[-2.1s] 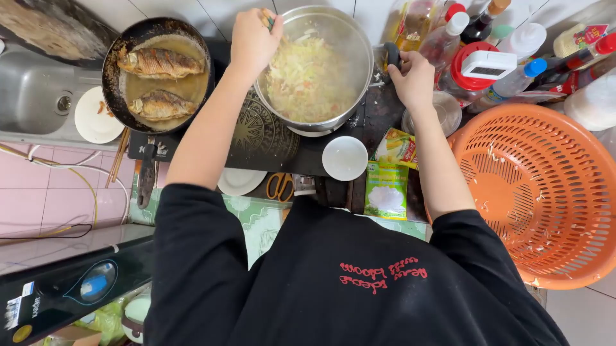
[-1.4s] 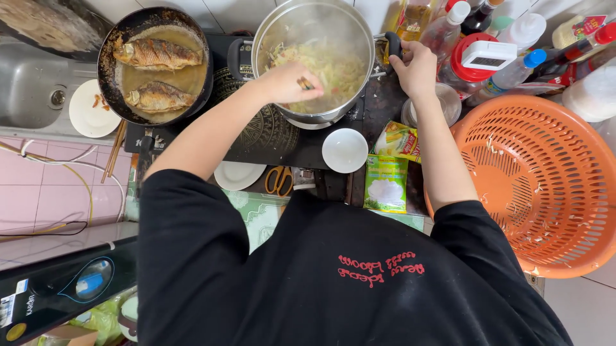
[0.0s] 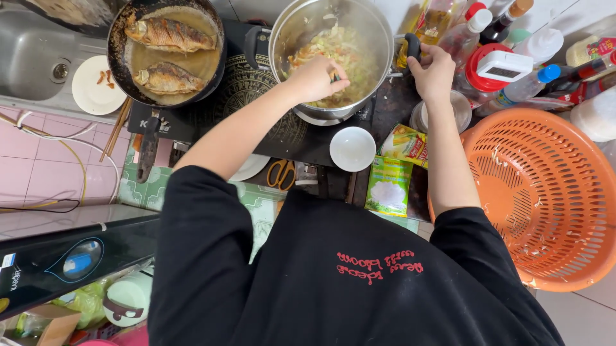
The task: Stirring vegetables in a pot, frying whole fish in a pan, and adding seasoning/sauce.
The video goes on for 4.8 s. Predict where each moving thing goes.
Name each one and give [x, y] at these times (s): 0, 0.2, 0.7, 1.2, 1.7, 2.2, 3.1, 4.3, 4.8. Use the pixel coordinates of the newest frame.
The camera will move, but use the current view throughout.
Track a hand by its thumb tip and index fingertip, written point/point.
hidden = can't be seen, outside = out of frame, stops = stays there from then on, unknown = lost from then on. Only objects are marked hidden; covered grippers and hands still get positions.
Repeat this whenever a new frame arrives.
pair of wooden chopsticks with green ends: [334, 77] [314, 40] [318, 64] [303, 24] [354, 59] [346, 11] [312, 7] [302, 110] [364, 156]
left hand: [347, 78]/[343, 81] [321, 38]/[306, 50] [326, 63]/[322, 67] [313, 9]/[309, 21] [366, 40]/[356, 52] [362, 12]/[350, 24] [333, 17]/[323, 21] [316, 113]/[306, 115] [354, 177]/[360, 172]
right hand: [411, 60]/[422, 46] [412, 60]/[424, 46] [409, 63]/[421, 49] [410, 66]/[422, 52] [411, 63]/[423, 47] [414, 62]/[428, 45] [410, 62]/[425, 45] [413, 59]/[426, 43] [484, 118]/[488, 109]

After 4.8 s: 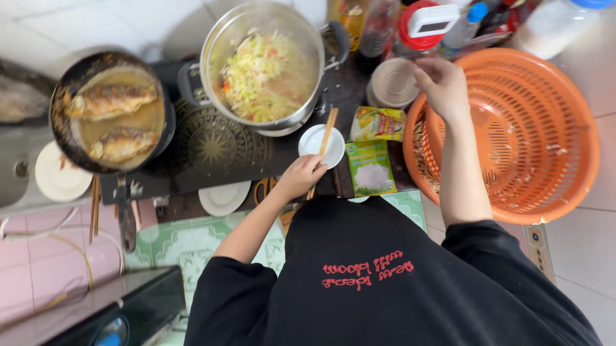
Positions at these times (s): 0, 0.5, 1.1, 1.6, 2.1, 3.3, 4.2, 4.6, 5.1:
pair of wooden chopsticks with green ends: [323, 149] [318, 135] [323, 125] [346, 103] [356, 108] [338, 119] stops
clear jar of yellow seasoning granules: outside outside outside outside outside outside [393, 139] [378, 171] [378, 169]
white jar lid: hidden hidden hidden hidden outside outside [423, 116] [383, 171] [393, 170]
left hand: [321, 172]/[325, 165] [311, 163]/[320, 158] [317, 158]/[329, 146] [339, 142]/[346, 130] [353, 143]/[358, 131] [440, 45]/[444, 15] [370, 123]/[367, 106] [386, 199]/[434, 177] [381, 208]/[426, 196]
right hand: [416, 72]/[418, 62] [490, 116]/[499, 106] [549, 78]/[565, 67] outside outside outside [407, 167]/[414, 118] [396, 198]/[394, 134] [408, 143]/[376, 138]

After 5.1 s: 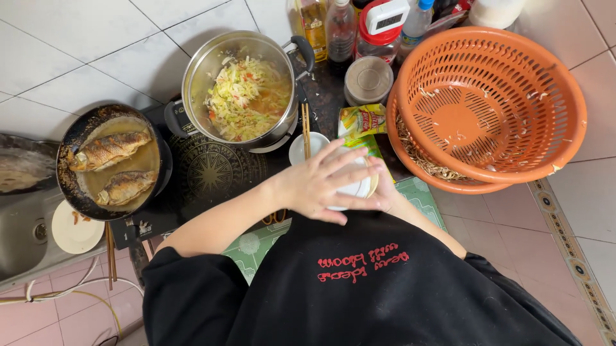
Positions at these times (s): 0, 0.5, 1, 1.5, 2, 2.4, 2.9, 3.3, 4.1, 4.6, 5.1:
clear jar of yellow seasoning granules: [364, 179] [367, 141] [362, 120] [354, 122] [346, 123] [348, 125] [348, 120] [365, 113] [365, 111] [355, 109] [357, 109]
white jar lid: [346, 183] [332, 151] [295, 155] [309, 159] [306, 157] [306, 160] [297, 153] [208, 102] [211, 73] [229, 77] [242, 122]
left hand: [345, 220]/[378, 203] [349, 181]/[338, 115] [271, 147]/[283, 123] [278, 152]/[302, 131] [277, 150]/[306, 135] [277, 153]/[302, 135] [264, 145]/[290, 129] [191, 85]/[204, 83] [224, 76]/[200, 60] [243, 84]/[217, 59] [212, 129]/[238, 99]
right hand: [370, 152]/[340, 153] [387, 136]/[367, 108] [396, 121]/[373, 93] [384, 123]/[370, 75] [374, 125]/[361, 75] [376, 123]/[362, 73] [382, 116]/[359, 79] [408, 110]/[377, 87] [405, 107]/[374, 89] [393, 104]/[359, 92] [397, 102]/[361, 92]

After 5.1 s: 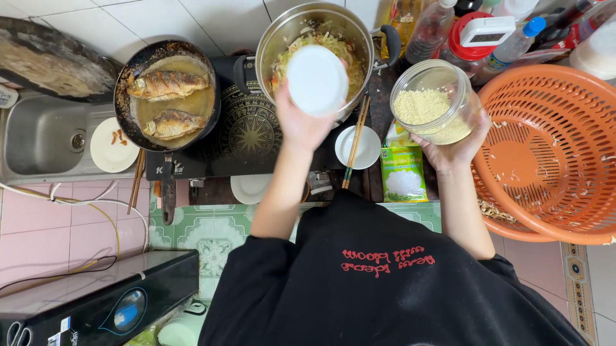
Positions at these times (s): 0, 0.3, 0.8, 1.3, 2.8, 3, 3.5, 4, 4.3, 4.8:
clear jar of yellow seasoning granules: [437, 104] [453, 96] [441, 101] [439, 98] [446, 79] [438, 85] [440, 81] [429, 102] [437, 123] [444, 186]
white jar lid: [317, 81] [372, 118] [379, 124] [377, 123] [373, 98] [374, 102] [371, 102] [302, 19] [431, 91] [472, 188]
left hand: [286, 78]/[320, 55] [342, 105]/[376, 97] [350, 110]/[384, 105] [348, 109]/[382, 103] [348, 81]/[380, 81] [349, 84]/[381, 84] [340, 83]/[376, 80] [328, 30]/outside [437, 120]/[448, 58] [432, 204]/[491, 230]
right hand: [489, 110]/[448, 87] [514, 99]/[480, 59] [492, 101]/[481, 52] [487, 102]/[472, 58] [492, 91]/[487, 41] [483, 92]/[484, 43] [487, 91]/[472, 52] [470, 108]/[426, 90] [471, 120]/[436, 98] [488, 162]/[446, 154]

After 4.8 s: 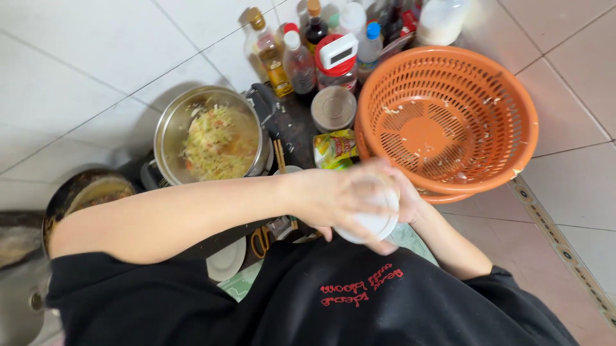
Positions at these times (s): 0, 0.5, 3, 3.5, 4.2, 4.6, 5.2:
clear jar of yellow seasoning granules: [371, 200] [404, 174] hidden hidden hidden hidden hidden
white jar lid: [367, 209] [392, 170] hidden hidden hidden hidden hidden
clear plastic bottle of dark sauce: [298, 69] [298, 69] [301, 82] [307, 98] [320, 136] [308, 121] [298, 116]
small white bottle cap: [292, 39] [292, 39] hidden hidden [316, 50] [270, 86] [208, 109]
left hand: [350, 236]/[394, 241] [379, 206]/[423, 186] [296, 73]/[292, 56] unknown
right hand: [389, 164]/[358, 172] [427, 157]/[392, 156] [531, 182]/[549, 174] [341, 116]/[365, 68] [330, 168]/[309, 127] [310, 157]/[301, 104] [305, 144]/[295, 97]

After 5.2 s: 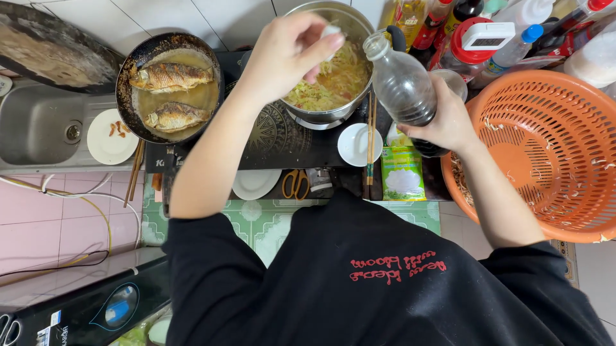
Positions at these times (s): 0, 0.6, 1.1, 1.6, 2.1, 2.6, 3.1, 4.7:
clear plastic bottle of dark sauce: [407, 94] [392, 84] [384, 78] [387, 80] [386, 79] [388, 80] [383, 78] [463, 29]
small white bottle cap: [331, 35] [265, 113] [260, 122] [264, 125] [267, 126] [274, 118] [290, 102] hidden
left hand: [340, 42]/[332, 46] [266, 111]/[270, 112] [261, 118]/[266, 120] [265, 122]/[269, 123] [266, 122]/[271, 123] [274, 116]/[279, 117] [295, 110]/[293, 93] unknown
right hand: [401, 127]/[424, 74] [395, 116]/[410, 68] [392, 110]/[407, 61] [393, 110]/[409, 61] [392, 109]/[408, 60] [393, 110]/[410, 64] [387, 110]/[403, 63] [442, 39]/outside

